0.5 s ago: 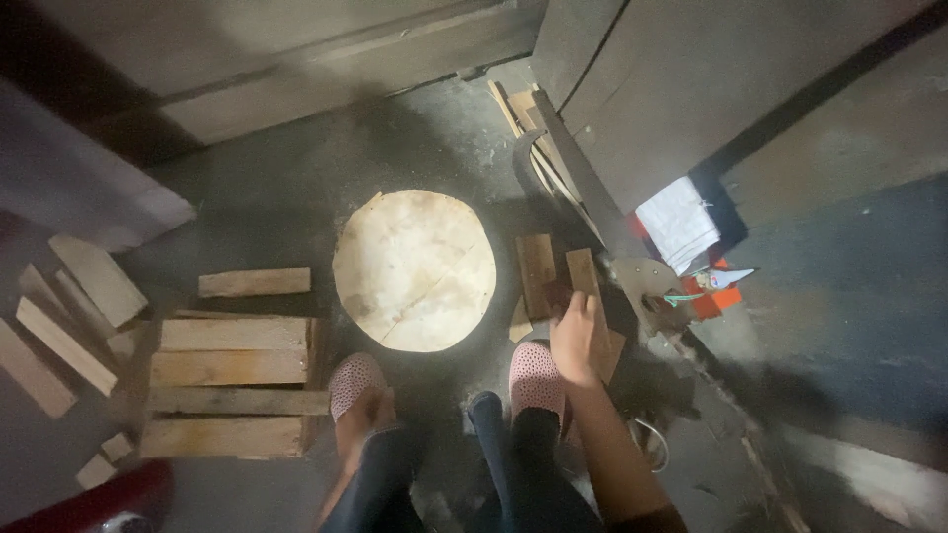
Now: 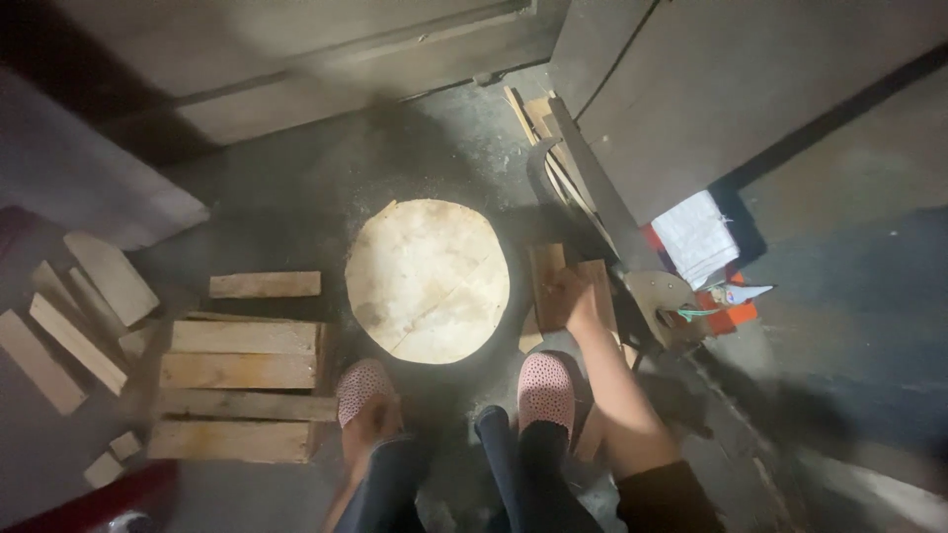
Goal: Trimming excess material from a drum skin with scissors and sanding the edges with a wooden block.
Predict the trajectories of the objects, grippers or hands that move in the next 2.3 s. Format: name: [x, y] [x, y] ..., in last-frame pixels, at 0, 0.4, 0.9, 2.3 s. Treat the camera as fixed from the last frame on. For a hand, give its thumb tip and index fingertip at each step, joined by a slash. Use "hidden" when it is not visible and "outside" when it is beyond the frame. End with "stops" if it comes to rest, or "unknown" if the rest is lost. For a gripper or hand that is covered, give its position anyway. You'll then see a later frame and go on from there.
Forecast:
left hand: [395, 401]/[395, 405] [387, 406]/[386, 403] [432, 366]/[428, 348] [415, 351]/[415, 359]
right hand: [552, 282]/[553, 288] [575, 303]/[577, 286] [481, 355]/[505, 310] [638, 517]/[659, 521]

